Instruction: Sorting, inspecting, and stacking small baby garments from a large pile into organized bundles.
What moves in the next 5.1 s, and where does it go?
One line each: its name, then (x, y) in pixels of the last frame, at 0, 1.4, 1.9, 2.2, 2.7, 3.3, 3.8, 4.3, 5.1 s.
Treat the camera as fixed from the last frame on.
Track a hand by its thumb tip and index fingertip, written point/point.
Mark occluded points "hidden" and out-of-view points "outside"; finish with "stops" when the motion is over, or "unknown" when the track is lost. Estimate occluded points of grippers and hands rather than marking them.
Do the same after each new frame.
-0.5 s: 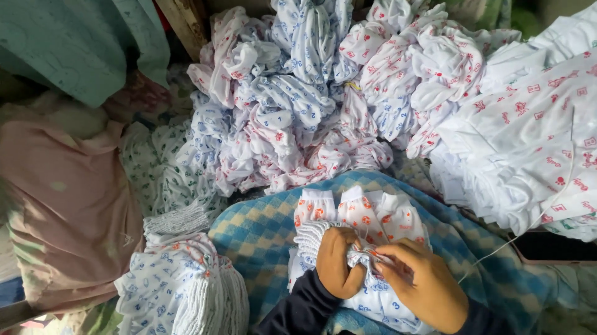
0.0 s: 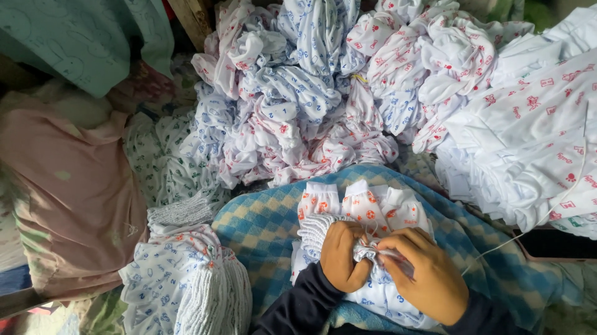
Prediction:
long white string: (499, 247) (464, 214) (436, 193) (440, 192) (438, 194) (434, 194) (438, 195) (443, 198) (471, 226)
small thread snips: hidden hidden hidden (444, 260) (426, 263) (375, 252) (386, 257) (419, 244) (438, 246)
left hand: (362, 254)/(365, 240) (363, 258)/(367, 245) (365, 261)/(365, 262) (373, 248)/(366, 252) (377, 241)/(368, 241) (377, 242)/(371, 242) (376, 230)/(369, 233) (386, 228)/(380, 231) (396, 225)/(398, 226)
right hand: (381, 258)/(380, 251) (565, 176)/(559, 182) (443, 251)/(448, 250) (439, 261)/(434, 250) (420, 277)/(420, 267) (370, 257)/(365, 252) (373, 261)/(378, 265) (386, 242)/(387, 250) (412, 224)/(410, 219)

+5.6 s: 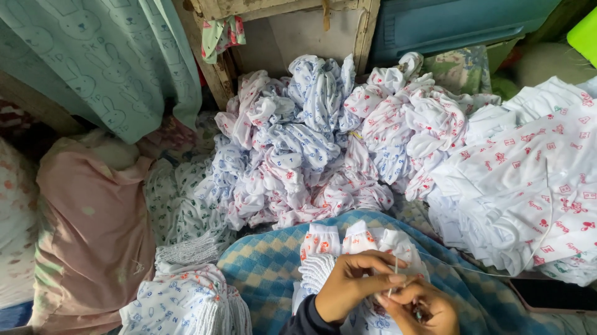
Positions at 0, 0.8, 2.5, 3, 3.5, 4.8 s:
stack of orange- and blue-printed baby pants: (359, 288) (359, 288) (359, 288) (359, 288) (359, 288) (375, 288)
long white string: (457, 267) (450, 264) (467, 273) (463, 269) (460, 265) (543, 302)
small thread snips: (416, 311) (475, 309) hidden hidden hidden hidden
left hand: (401, 280)/(399, 279) (394, 261)/(386, 270) unknown
right hand: (381, 299)/(396, 311) (421, 282)/(438, 295) unknown

